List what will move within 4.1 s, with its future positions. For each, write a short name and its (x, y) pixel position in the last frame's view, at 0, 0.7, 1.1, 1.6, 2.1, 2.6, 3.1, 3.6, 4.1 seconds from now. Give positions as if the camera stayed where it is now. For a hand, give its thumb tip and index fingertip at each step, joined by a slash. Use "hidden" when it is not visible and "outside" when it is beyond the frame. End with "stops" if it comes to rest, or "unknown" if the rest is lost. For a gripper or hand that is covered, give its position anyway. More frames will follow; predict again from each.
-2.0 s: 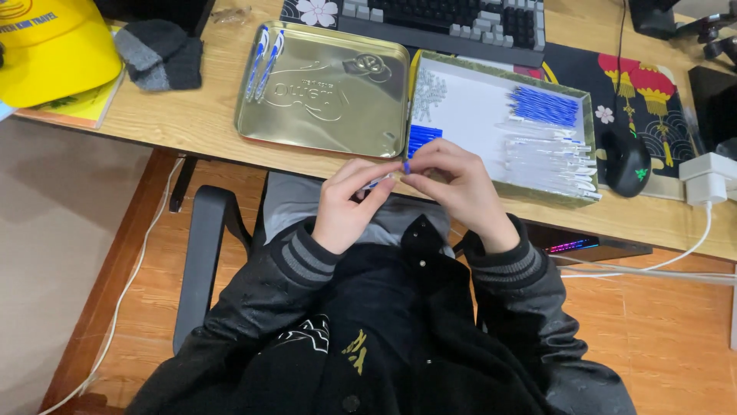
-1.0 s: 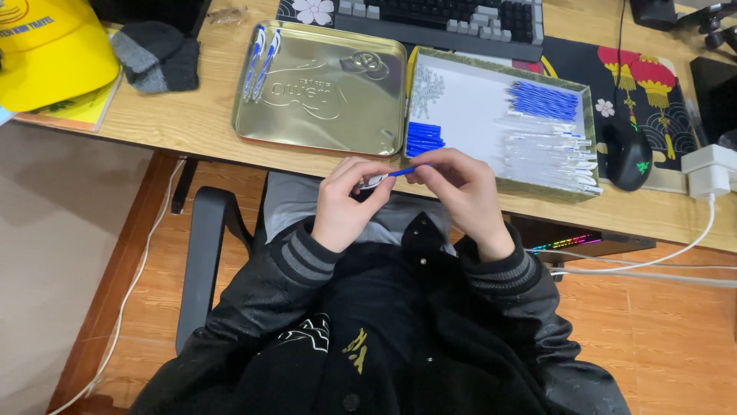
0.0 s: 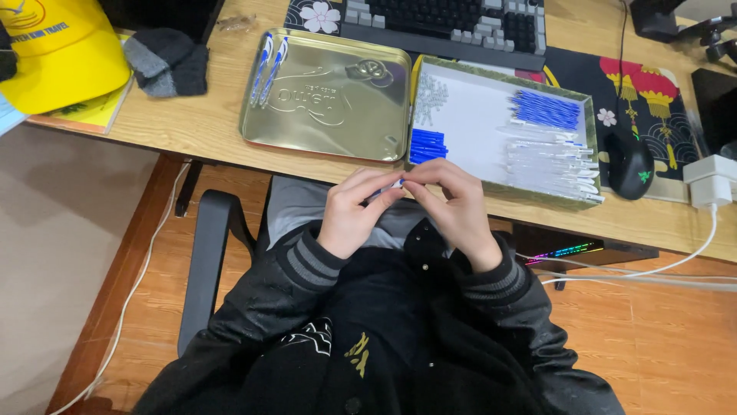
clear pen barrel with white clip: (382, 190) (394, 182) (404, 184) (412, 196) (334, 114) (281, 61) (279, 58) (270, 78) (270, 78)
blue pen plunger: (402, 181) (414, 173) (427, 184) (437, 196) (357, 97) hidden hidden hidden hidden
clear pen barrel with white clip: hidden hidden hidden hidden hidden hidden (531, 137) (532, 109) (382, 94)
left hand: (401, 188)/(404, 173) (402, 186)/(409, 167) (401, 190)/(406, 173) (412, 200)/(413, 185) (334, 126)/(329, 104) (293, 86)/(281, 86) (305, 84)/(279, 70) (339, 95)/(333, 76) (369, 124)/(369, 93)
right hand: (405, 183)/(404, 177) (415, 177)/(415, 170) (473, 176)/(481, 131) (467, 199)/(492, 130) (495, 181)/(520, 128) (528, 135)/(532, 103) (542, 138)/(537, 138) (540, 117)/(540, 115) (443, 106)/(437, 106)

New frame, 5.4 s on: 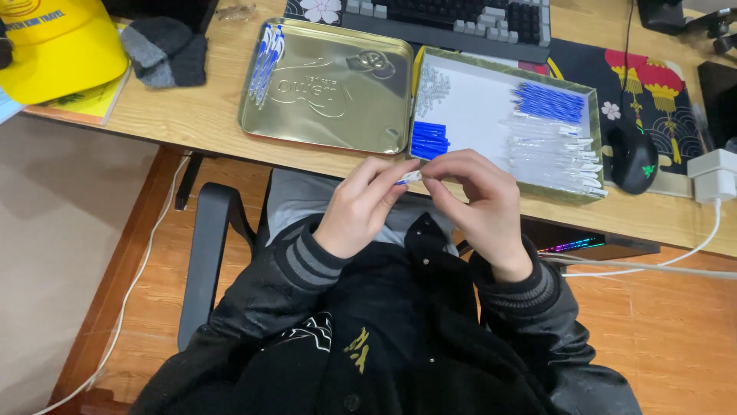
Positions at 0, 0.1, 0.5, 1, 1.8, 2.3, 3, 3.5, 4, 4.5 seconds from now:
clear pen barrel with white clip: (401, 180) (402, 178) (403, 180) (401, 182) (398, 182) (397, 180) (398, 181) (404, 175) (390, 191) (390, 195)
blue ink refill: hidden hidden hidden hidden hidden hidden hidden (573, 84) (471, 185) (463, 168)
left hand: (404, 185)/(418, 160) (404, 184)/(416, 158) (409, 184)/(420, 160) (409, 183)/(418, 158) (408, 186)/(416, 168) (407, 184)/(409, 168) (410, 186)/(413, 176) (403, 181)/(419, 165) (413, 191)/(417, 182) (413, 192)/(420, 187)
right hand: (428, 179)/(424, 167) (428, 175)/(426, 164) (425, 173)/(424, 161) (422, 175)/(425, 164) (419, 179)/(417, 168) (420, 178)/(408, 163) (560, 106)/(565, 115) (573, 90)/(577, 77) (455, 181)/(450, 171) (461, 167)/(456, 154)

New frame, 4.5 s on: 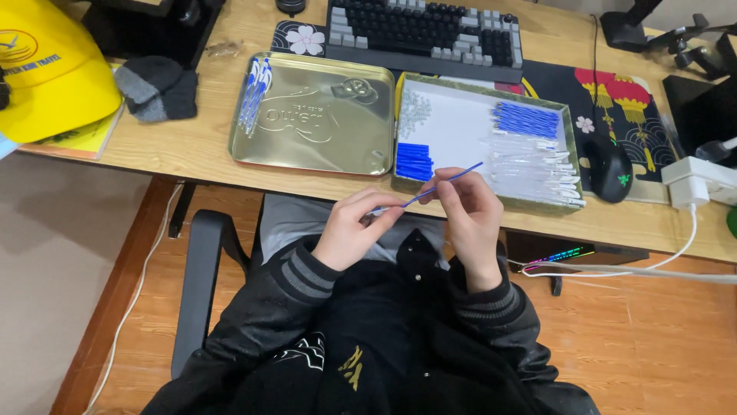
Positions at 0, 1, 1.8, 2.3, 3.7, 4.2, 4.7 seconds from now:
clear pen barrel with white clip: (375, 212) (342, 203) (343, 203) (368, 217) (372, 219) (391, 213) (400, 211)
blue pen plunger: hidden hidden (426, 161) (428, 196) (402, 204) (406, 200) (416, 200)
left hand: (398, 208)/(404, 203) (383, 193)/(389, 183) (384, 193)/(391, 185) (400, 207)/(406, 196) (401, 208)/(404, 198) (402, 213)/(405, 193) (394, 210)/(404, 192)
right hand: (441, 182)/(435, 171) (430, 155)/(426, 152) (422, 169)/(418, 152) (418, 199)/(419, 192) (410, 203)/(413, 196) (409, 202)/(407, 189) (433, 200)/(428, 178)

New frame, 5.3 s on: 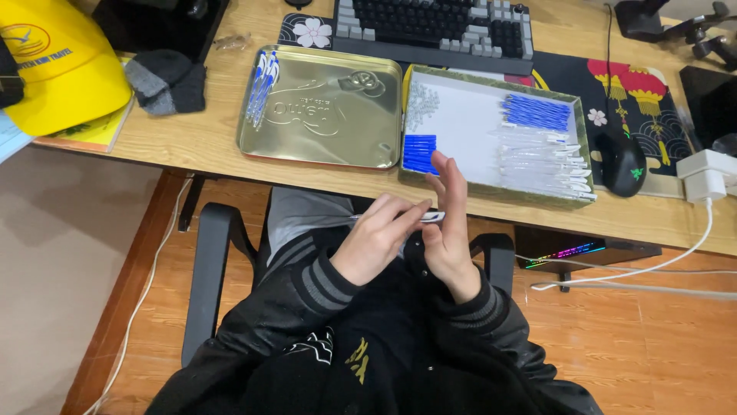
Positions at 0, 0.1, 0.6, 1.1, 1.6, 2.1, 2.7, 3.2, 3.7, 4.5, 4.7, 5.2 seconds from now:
clear pen barrel with white clip: (409, 217) (415, 212) (290, 87) (287, 78) (272, 98) stops
blue pen plunger: (440, 209) (442, 211) (300, 77) hidden hidden hidden hidden hidden hidden hidden hidden hidden
clear pen barrel with white clip: hidden hidden hidden hidden (542, 154) (436, 155) (345, 148) (367, 166) (375, 175) (376, 171) (382, 175) (381, 183)
small metal spring: hidden hidden hidden hidden hidden hidden hidden hidden hidden (422, 112) (404, 158) hidden
left hand: (423, 222)/(428, 210) (418, 217)/(424, 200) (284, 116)/(291, 92) (322, 101)/(276, 75) (336, 106)/(312, 79) (404, 175)/(405, 147) (356, 150)/(349, 138) (378, 166)/(362, 154) (381, 168)/(368, 157) (388, 173)/(385, 155) (398, 178)/(397, 159) (400, 184)/(401, 171)
right hand: (431, 233)/(453, 159) (448, 227)/(471, 153) (549, 133)/(548, 114) (542, 167)/(541, 163) (548, 156)/(548, 151) (424, 162)/(438, 150) (430, 123)/(427, 121) (418, 126)/(417, 129) (414, 125)/(416, 125) (425, 119)/(424, 105) (407, 156)/(411, 143) (399, 180)/(401, 169)

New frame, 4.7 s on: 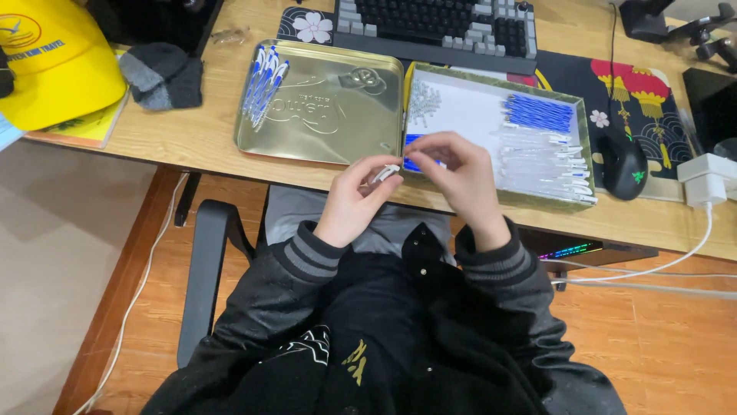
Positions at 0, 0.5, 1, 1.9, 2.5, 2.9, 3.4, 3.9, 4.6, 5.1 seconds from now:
clear pen barrel with white clip: (383, 174) (383, 182) (383, 183) (385, 181) (385, 183) (385, 182) (390, 192) (387, 200) (378, 189) (377, 187)
blue ink refill: hidden hidden hidden hidden hidden (549, 97) (497, 151) (447, 169) hidden hidden
left hand: (400, 178)/(400, 158) (402, 184)/(404, 171) (402, 184)/(403, 171) (404, 184)/(407, 176) (402, 184)/(406, 177) (402, 184)/(406, 177) (410, 196)/(413, 185) (412, 201)/(415, 192) (400, 188)/(404, 178) (400, 183)/(403, 175)
right hand: (410, 156)/(414, 142) (402, 180)/(404, 169) (401, 178)/(401, 171) (546, 124)/(544, 127) (549, 122)/(552, 126) (553, 108)/(555, 104) (482, 152)/(481, 140) (445, 170)/(450, 152) (445, 152)/(443, 141) (432, 131)/(429, 128)

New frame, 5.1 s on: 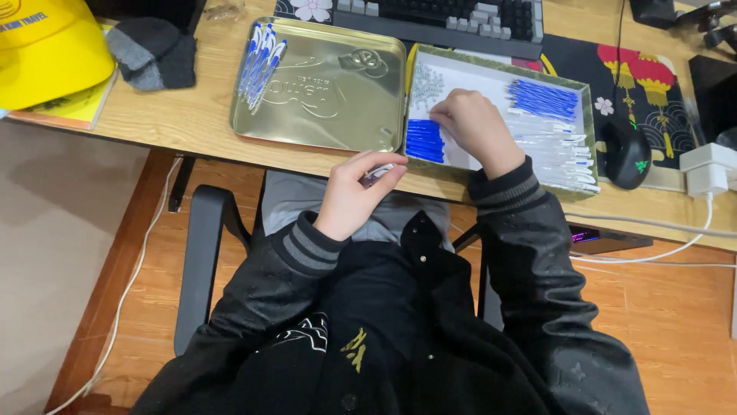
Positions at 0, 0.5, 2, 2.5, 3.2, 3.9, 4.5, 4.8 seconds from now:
clear pen barrel with white clip: (379, 173) (378, 174) (372, 166) (369, 177) (376, 180) (382, 181) (387, 179) (398, 177)
blue pen plunger: hidden hidden (418, 141) (408, 166) (424, 166) (422, 163) (409, 170) (412, 166)
left hand: (403, 169)/(406, 161) (403, 168)/(408, 161) (394, 158)/(400, 152) (398, 164)/(400, 163) (404, 173)/(407, 164) (409, 178)/(407, 166) (405, 176)/(409, 161) (409, 184)/(413, 162)
right hand: (435, 116)/(432, 113) (432, 119)/(430, 116) (410, 144)/(402, 132) (413, 172)/(409, 162) (417, 170)/(418, 162) (421, 165)/(420, 155) (419, 167)/(422, 159) (412, 168)/(416, 159)

